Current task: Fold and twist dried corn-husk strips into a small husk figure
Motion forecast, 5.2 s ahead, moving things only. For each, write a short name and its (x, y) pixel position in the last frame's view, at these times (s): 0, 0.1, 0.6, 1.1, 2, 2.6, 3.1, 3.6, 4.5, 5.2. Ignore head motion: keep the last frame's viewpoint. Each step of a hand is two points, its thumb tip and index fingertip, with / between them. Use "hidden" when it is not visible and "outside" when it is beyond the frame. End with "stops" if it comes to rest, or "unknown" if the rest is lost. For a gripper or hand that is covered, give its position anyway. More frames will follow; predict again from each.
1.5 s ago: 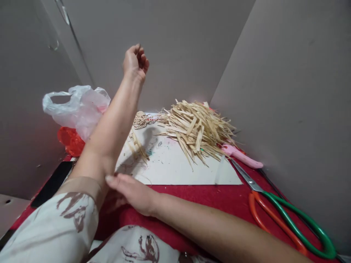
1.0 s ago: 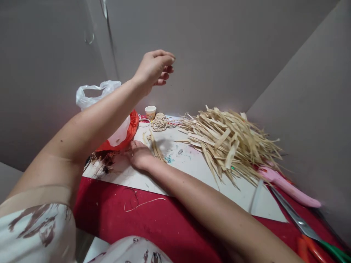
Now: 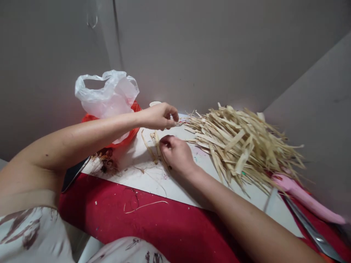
wide dried corn husk: (160, 150) (160, 150) (166, 144) (179, 139) (191, 136) (202, 136) (202, 146) (193, 157) (183, 151) (169, 123)
left hand: (174, 126)/(178, 124) (170, 132)/(174, 130) (151, 146)/(157, 145) (179, 139)/(175, 139) (170, 122)/(171, 115) (190, 128)/(183, 129) (199, 130)/(190, 128) (191, 136)/(179, 137) (187, 135)/(179, 137) (173, 124)/(166, 125)
right hand: (162, 144)/(157, 144) (171, 145)/(169, 147) (175, 145)/(174, 146) (184, 131)/(182, 132) (191, 135)/(187, 120) (198, 124)/(196, 128) (199, 126)/(198, 128) (189, 134)/(190, 136) (185, 138)/(187, 141) (281, 111)/(293, 116)

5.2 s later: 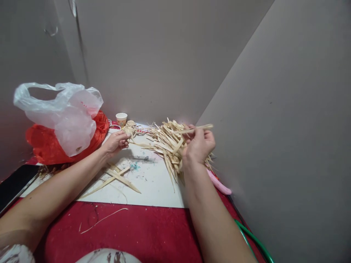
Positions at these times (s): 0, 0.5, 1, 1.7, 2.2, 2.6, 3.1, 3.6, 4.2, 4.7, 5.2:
wide dried corn husk: (128, 134) (137, 158) (149, 148) (133, 156) (137, 157) (139, 156) (152, 150) (184, 134) (182, 137) hidden hidden
pointed dried corn husk: (124, 180) (124, 180) (124, 180) (124, 180) (124, 180) (124, 180) (124, 180) (124, 180) (124, 180) (124, 180) (130, 172)
left hand: (132, 136)/(127, 137) (140, 145)/(137, 146) (140, 144)/(141, 142) (137, 142)/(131, 143) (140, 145)/(134, 148) (141, 150)/(138, 150) (138, 146)/(135, 146) (136, 141)/(131, 143) (136, 140)/(135, 139) (129, 135)/(130, 133) (129, 134)/(130, 132)
right hand: (193, 127)/(199, 130) (136, 147)/(139, 150) (148, 141)/(154, 144) (211, 120)/(217, 127) (136, 152)/(138, 154) (140, 151)/(142, 155) (155, 144)/(155, 147) (185, 129)/(190, 132) (183, 123)/(186, 123) (127, 167)/(124, 164) (133, 167)/(132, 169)

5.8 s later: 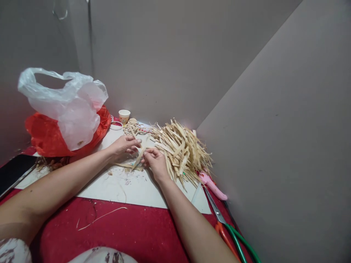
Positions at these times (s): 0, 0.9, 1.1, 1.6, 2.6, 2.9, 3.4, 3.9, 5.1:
pointed dried corn husk: (140, 153) (140, 157) (141, 156) (213, 137) hidden hidden hidden hidden hidden
long curved dried corn husk: (126, 166) (126, 166) (126, 166) (126, 166) (133, 167) (129, 161) (136, 165) (141, 172) (185, 155)
left hand: (142, 141)/(140, 144) (144, 155)/(142, 154) (145, 151)/(142, 149) (139, 140)/(136, 139) (131, 168)/(132, 166) (139, 158)/(139, 158) (147, 158)/(145, 158) (148, 162)/(147, 159) (144, 141)/(143, 133)
right hand: (143, 152)/(145, 153) (144, 153)/(147, 157) (147, 154)/(151, 155) (209, 135)/(214, 139) (203, 133)/(204, 130) (157, 154)/(159, 160) (152, 158)/(152, 157) (146, 161)/(149, 164) (188, 146)/(192, 147)

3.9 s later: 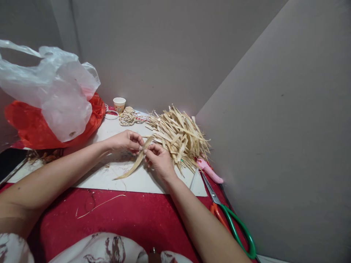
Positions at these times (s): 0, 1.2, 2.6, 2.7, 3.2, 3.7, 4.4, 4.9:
long curved dried corn husk: (138, 161) (182, 141) hidden hidden hidden hidden hidden hidden
translucent white plastic bag: (56, 91) (56, 91) (56, 91) (56, 91) (56, 91) (56, 91) (56, 91) (25, 83)
red plastic bag: (45, 129) (45, 129) (45, 129) (45, 129) (45, 129) (45, 129) (58, 125) (56, 131)
clump of brown corn silk and scraps: (44, 156) (44, 156) (44, 156) (44, 156) (44, 156) (44, 156) (44, 156) (36, 169)
thin husk fiber: hidden (122, 185) (122, 185) (119, 185) (139, 177) (158, 177) hidden hidden
left hand: (145, 151)/(144, 148) (139, 129)/(139, 121) (128, 118)/(126, 118) (129, 119)/(128, 119) (141, 170)/(144, 166) (101, 163)/(106, 166) (74, 142)/(80, 136) (72, 130)/(76, 128)
right hand: (143, 150)/(146, 152) (186, 131)/(190, 132) (148, 153)/(148, 153) (121, 185)/(126, 184) (150, 189)/(151, 194) (167, 166)/(167, 161) (114, 186)/(120, 161) (51, 181)/(66, 150)

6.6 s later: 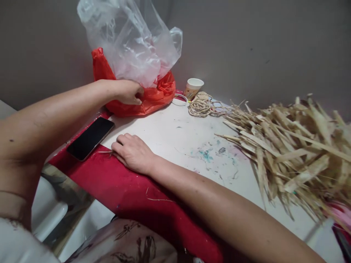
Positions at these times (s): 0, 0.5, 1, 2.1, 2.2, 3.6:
translucent white plastic bag: (133, 45) (136, 30) stops
red plastic bag: (137, 101) (129, 74) stops
left hand: (140, 104)/(140, 101) (173, 82)/(175, 97) (188, 88)/(196, 86) (182, 84)/(180, 86) (183, 90)/(180, 91) (175, 105)/(173, 103)
right hand: (113, 152)/(115, 151) (180, 88)/(170, 103) unknown

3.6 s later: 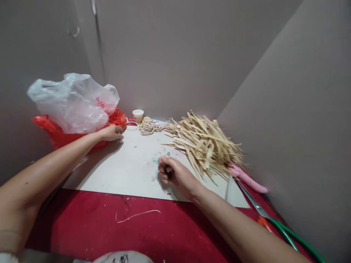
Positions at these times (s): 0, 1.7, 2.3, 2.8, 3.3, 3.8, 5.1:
pile of dried corn-husk strips: (204, 142) (200, 142) (195, 129) (197, 125) (205, 131) (211, 136) (211, 136)
red plastic bag: (74, 137) (74, 137) (74, 137) (74, 137) (74, 137) (74, 137) (104, 132)
left hand: (125, 139)/(125, 137) (197, 129)/(199, 139) (199, 128)/(199, 129) (188, 128)/(184, 128) (176, 126)/(175, 124) (158, 121)/(159, 118) (110, 124)/(109, 123)
right hand: (161, 160)/(162, 165) (199, 147)/(204, 131) (203, 137)/(200, 122) (206, 138)/(206, 121) (222, 130)/(218, 125) (143, 146)/(146, 152) (129, 159)/(130, 162)

